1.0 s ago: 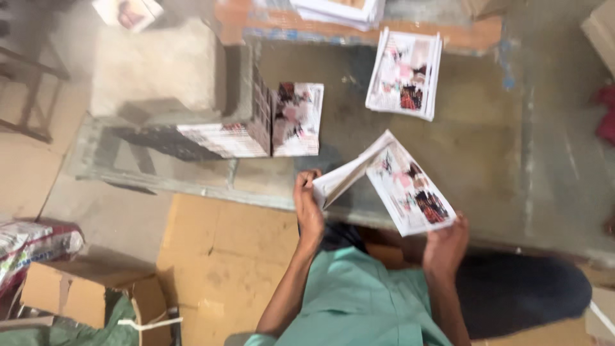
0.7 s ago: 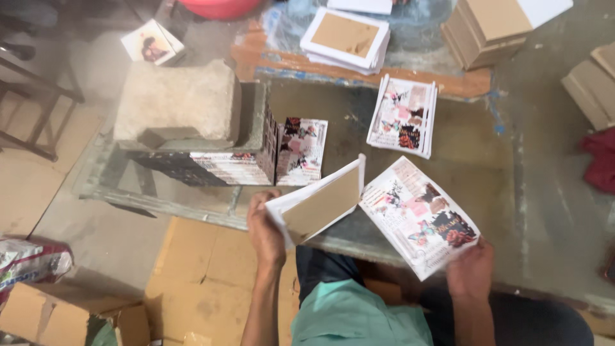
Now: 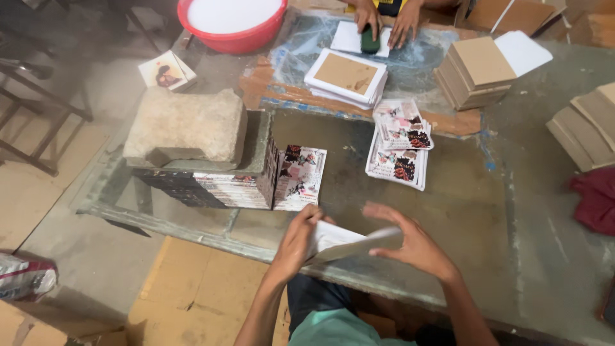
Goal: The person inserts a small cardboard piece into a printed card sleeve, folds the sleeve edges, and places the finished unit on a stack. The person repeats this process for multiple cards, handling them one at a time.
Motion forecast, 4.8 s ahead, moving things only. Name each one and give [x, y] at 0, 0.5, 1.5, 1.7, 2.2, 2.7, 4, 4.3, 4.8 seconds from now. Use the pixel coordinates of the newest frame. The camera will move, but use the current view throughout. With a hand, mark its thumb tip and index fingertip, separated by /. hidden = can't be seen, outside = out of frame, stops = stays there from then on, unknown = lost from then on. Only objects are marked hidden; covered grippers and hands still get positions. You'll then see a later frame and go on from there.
printed sleeve with cardboard backing: [351, 244] [398, 259] [402, 234] [402, 233] [407, 221] [400, 224] [378, 256] [375, 247] [380, 243]
left hand: [312, 220]/[319, 225] [377, 261]/[393, 259] [378, 211]/[386, 184] [382, 222]/[405, 202] [378, 228]/[404, 210] [403, 224]/[406, 206] [375, 243]/[392, 209] [357, 236]/[374, 222] [362, 233]/[371, 218]
right hand: [377, 252]/[377, 214] [420, 254]/[420, 239] [425, 228]/[419, 215] [428, 227]/[420, 214] [408, 222]/[409, 203] [409, 234]/[437, 209] [390, 251]/[394, 241] [394, 242]/[396, 224] [398, 240]/[395, 228]

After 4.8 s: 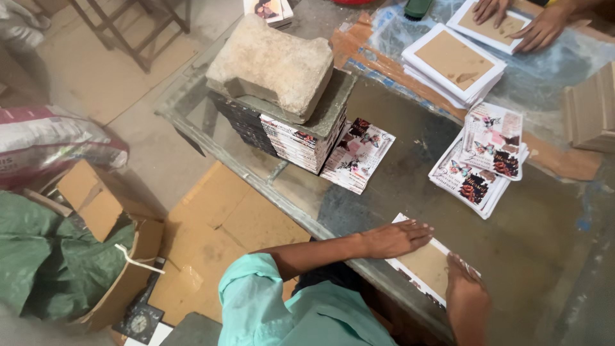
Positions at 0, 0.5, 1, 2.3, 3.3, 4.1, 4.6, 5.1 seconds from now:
printed sleeve with cardboard backing: [430, 264] [442, 258] [433, 268] [429, 273] [449, 255] [452, 253] [455, 257] [459, 266]
left hand: [413, 246]/[429, 236] [416, 246]/[436, 240] [449, 290]/[454, 254] [434, 224]/[435, 238] [460, 216]/[464, 224] [466, 207]/[460, 224] [468, 219]/[470, 225] [455, 210]/[466, 225]
right hand: [451, 269]/[452, 256] [427, 262]/[442, 243] [437, 284]/[485, 270] [474, 252]/[458, 252] [491, 244]/[490, 244] [493, 243]/[491, 242] [498, 245]/[494, 243] [496, 250]/[499, 240]

